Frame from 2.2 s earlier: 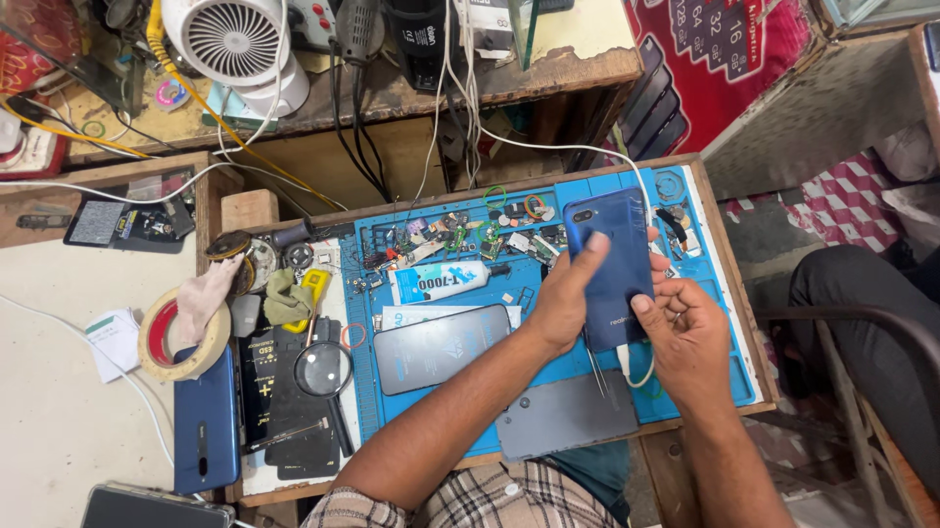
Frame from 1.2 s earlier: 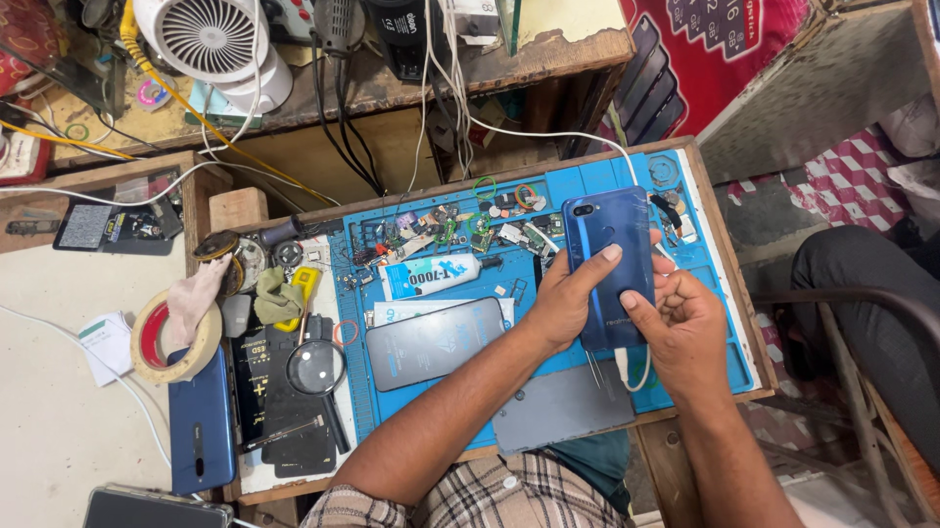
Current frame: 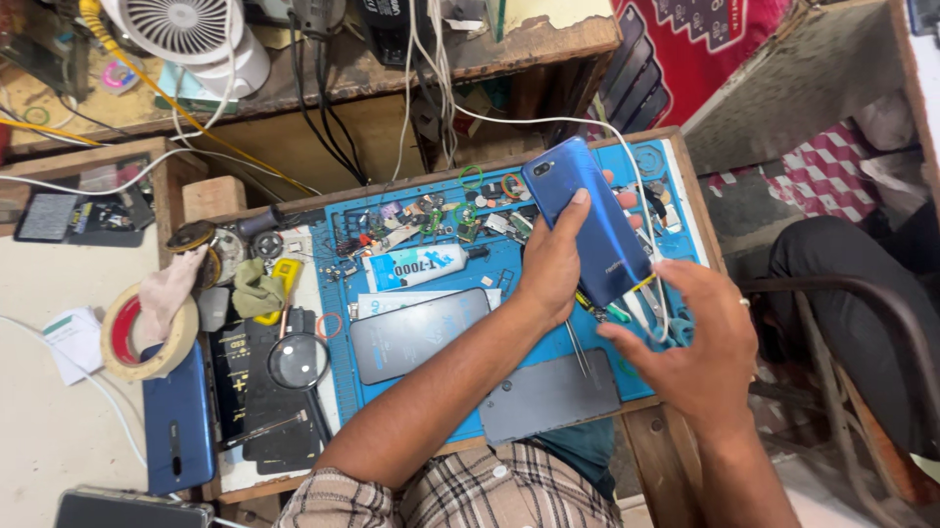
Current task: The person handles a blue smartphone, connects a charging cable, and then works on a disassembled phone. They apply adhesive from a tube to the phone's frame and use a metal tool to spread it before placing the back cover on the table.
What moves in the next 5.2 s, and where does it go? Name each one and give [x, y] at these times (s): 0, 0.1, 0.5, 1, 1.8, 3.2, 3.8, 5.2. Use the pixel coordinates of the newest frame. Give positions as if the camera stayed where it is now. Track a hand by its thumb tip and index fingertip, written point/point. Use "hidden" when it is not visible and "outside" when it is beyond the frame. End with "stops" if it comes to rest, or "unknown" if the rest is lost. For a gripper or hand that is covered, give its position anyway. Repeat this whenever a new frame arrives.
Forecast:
blue smartphone: [587, 221] [594, 221] [767, 124] outside [542, 34] [546, 23] [545, 36] [545, 36]
white charging cable: [546, 120] [539, 117] [570, 141] [530, 145] [515, 172] [517, 157] [520, 174] [520, 174]
left hand: [583, 194]/[607, 178] [594, 191]/[611, 176] [681, 265]/[655, 205] [375, 361]/[387, 322] [348, 413]/[369, 376] [460, 415]/[465, 371] [712, 426]/[708, 369] [757, 366]/[772, 308]
right hand: [610, 322]/[659, 269] [604, 313]/[642, 270] [822, 173]/[833, 162] [653, 7]/outside [585, 22]/[591, 9] [617, 30]/[607, 9] [672, 42]/[674, 34] [622, 79]/[616, 71]

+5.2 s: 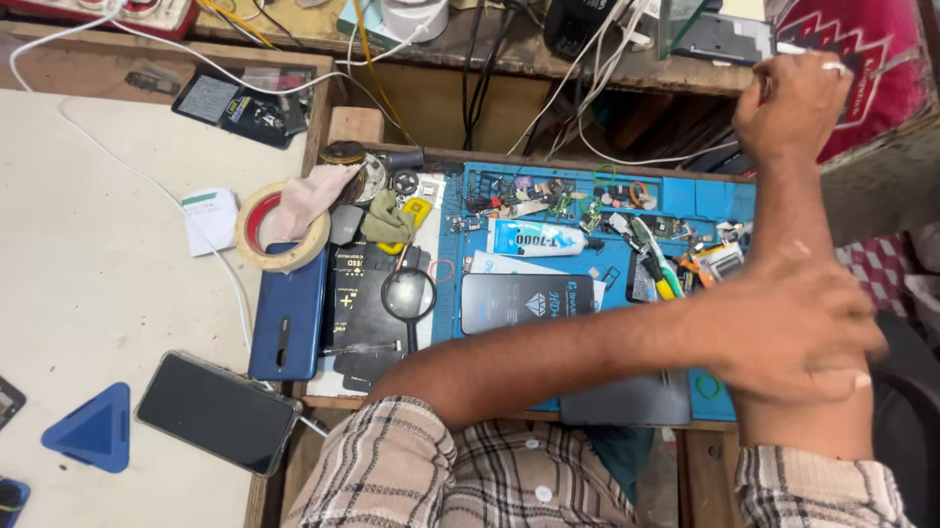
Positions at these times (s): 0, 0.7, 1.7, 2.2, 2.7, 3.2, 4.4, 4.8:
black phone without back cover: [527, 301] [539, 266] [515, 246] [500, 242] [463, 314] [418, 401] [417, 280] [525, 174]
left hand: [866, 404]/[898, 355] [517, 340]/[527, 270] [483, 285]/[537, 255] [444, 266]/[542, 266] [527, 366]/[523, 297] [489, 391]/[495, 342] [449, 329]/[477, 272] [515, 245]/[538, 210]
right hand: [770, 95]/[767, 85] [711, 282]/[718, 273] [633, 313]/[636, 297] [609, 340]/[611, 320] [615, 315]/[622, 301] [464, 297]/[451, 272] [681, 199]/[686, 179] [774, 266]/[777, 256]

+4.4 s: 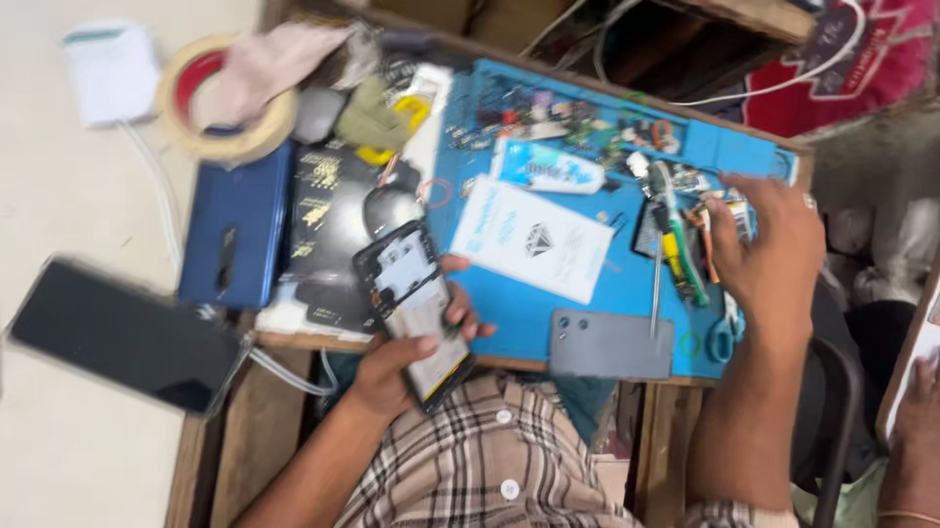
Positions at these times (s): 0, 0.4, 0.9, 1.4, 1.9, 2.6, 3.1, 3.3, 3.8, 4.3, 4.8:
black phone without back cover: [413, 315] [499, 217] [488, 186] [487, 193] [487, 184] [577, 176] [557, 174] [544, 173] [534, 163] [568, 187] [580, 206]
T-7000 adhesive tube: [548, 167] [548, 167] [548, 167] [548, 167] [686, 211] [631, 208] [617, 201] [609, 196] [607, 176] [632, 213] [721, 238]
small black tube cap: [613, 185] [613, 185] [613, 185] hidden hidden [664, 257] [651, 247] [645, 237] [639, 252] [648, 252] [659, 252]
left hand: [434, 347]/[463, 264] [523, 249]/[542, 193] [510, 225]/[531, 159] [480, 211]/[539, 161] [477, 182]/[540, 149] [565, 175]/[624, 153] [547, 167]/[607, 144] [535, 165]/[596, 136] [520, 147]/[584, 121] [559, 195]/[622, 164] [585, 223]/[635, 170]
right hand: [705, 202]/[717, 182] [763, 275]/[769, 265] [709, 278]/[743, 255] [574, 223]/[573, 184] [721, 237]/[713, 229] [641, 249]/[671, 233] [654, 236]/[640, 254] [643, 242]/[654, 240] [631, 271]/[644, 256] [661, 244]/[668, 223] [722, 244]/[709, 239]

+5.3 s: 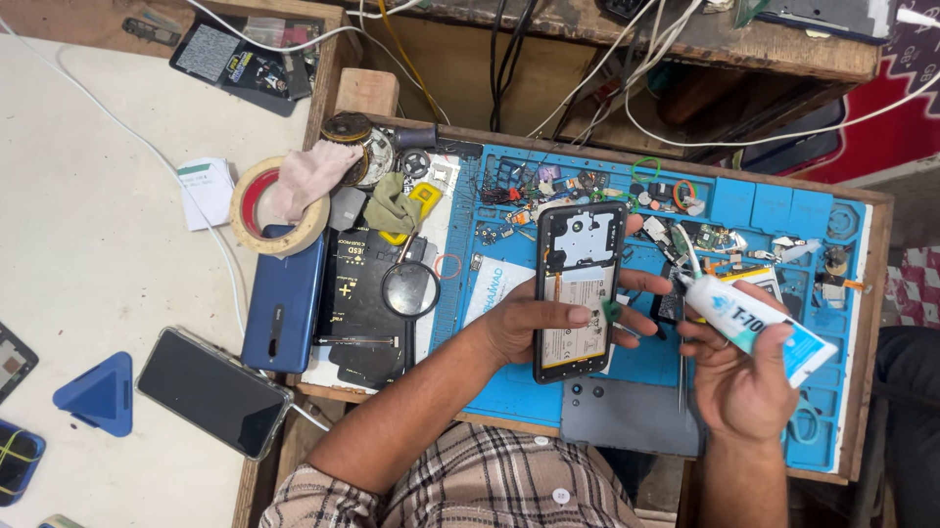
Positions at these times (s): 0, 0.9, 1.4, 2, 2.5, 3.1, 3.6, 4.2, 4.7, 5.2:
T-7000 adhesive tube: [758, 329] [783, 340] [730, 339] [641, 315] [623, 311] [617, 312] [626, 308] [659, 298] [663, 296] [635, 306]
left hand: [583, 313]/[628, 220] [520, 227]/[619, 233] [515, 224]/[616, 230] [530, 232]/[633, 248] [531, 236]/[635, 249] [534, 238]/[632, 245] [528, 240]/[628, 243] stops
right hand: [787, 326]/[739, 292] [845, 343]/[786, 333] [774, 327]/[702, 298] [648, 340]/[642, 277] [628, 332]/[621, 271] [629, 327]/[623, 274] [634, 323]/[629, 272] [657, 314]/[655, 269] [663, 311]/[663, 273] [646, 318]/[644, 276]

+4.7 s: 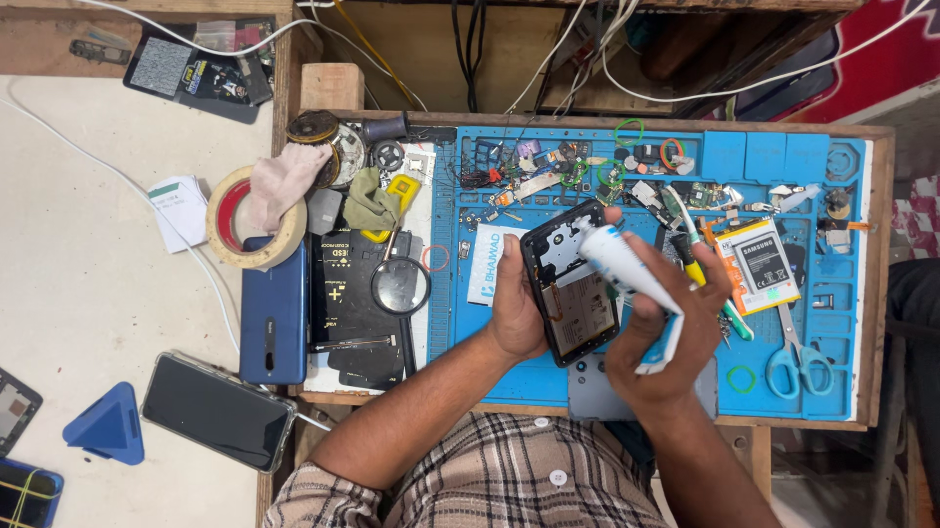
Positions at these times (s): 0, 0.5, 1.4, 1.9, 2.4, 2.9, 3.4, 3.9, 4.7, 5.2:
black phone without back cover: [570, 283] [569, 282] [569, 284] [570, 285] [569, 282] [565, 280] [560, 276] [556, 272] [547, 262] [535, 251]
T-7000 adhesive tube: [637, 274] [610, 287] [668, 271] [680, 267] [689, 271] [686, 280] [678, 283] [676, 292] [675, 316] [668, 332]
left hand: [499, 235]/[605, 217] [496, 233]/[605, 217] [497, 233]/[606, 229] [498, 227]/[609, 227] [499, 217]/[613, 223] [498, 214]/[611, 219] [491, 212]/[605, 211] [486, 208]/[600, 208] [471, 203]/[587, 198] [456, 198]/[568, 186]
right hand: [637, 290]/[637, 248] [622, 299]/[618, 254] [668, 282]/[668, 246] [680, 279]/[676, 246] [688, 283]/[689, 256] [689, 284]/[677, 261] [686, 285]/[668, 261] [684, 294]/[670, 272] [682, 314]/[662, 297] [677, 330]/[665, 314]

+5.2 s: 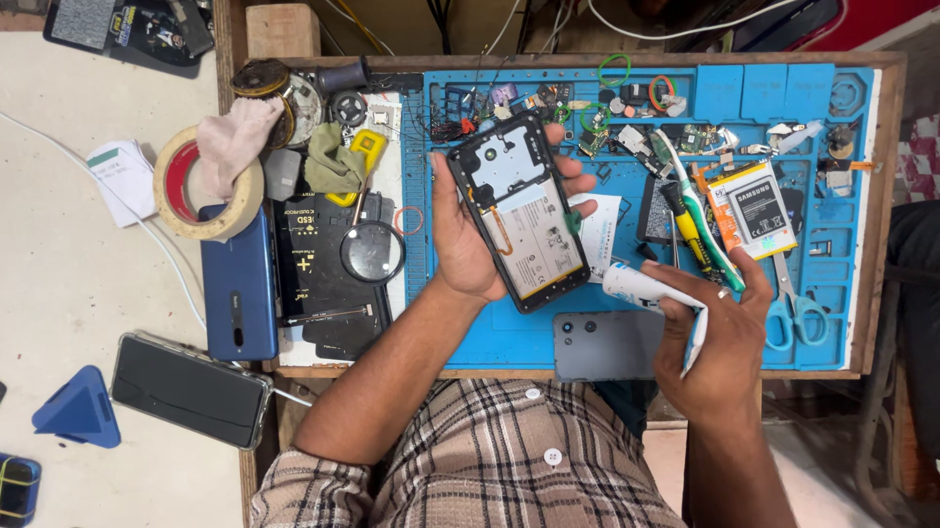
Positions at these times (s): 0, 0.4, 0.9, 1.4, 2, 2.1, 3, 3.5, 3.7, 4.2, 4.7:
black phone without back cover: [519, 211] [507, 203] [502, 198] [498, 197] [502, 199] [504, 201] [497, 200] [498, 199] [498, 202] [525, 211] [494, 202]
T-7000 adhesive tube: [661, 293] [641, 303] [619, 314] [598, 326] [583, 322] [579, 318] [593, 331] [633, 309] [676, 310] [762, 318] [670, 344]
left hand: [428, 154]/[553, 136] [408, 154]/[530, 125] [400, 159]/[519, 121] [395, 158]/[514, 120] [404, 159]/[520, 124] [407, 160]/[523, 127] [400, 159]/[514, 124] [404, 156]/[517, 122] [406, 153]/[521, 122] [449, 150]/[544, 131] [407, 152]/[495, 102]
right hand: [670, 291]/[657, 275] [646, 301]/[635, 285] [629, 307]/[620, 288] [606, 321]/[595, 304] [584, 322]/[576, 298] [581, 319]/[574, 297] [601, 332]/[594, 310] [639, 309]/[632, 290] [685, 318]/[672, 283] [745, 315]/[718, 286] [650, 330]/[645, 290]

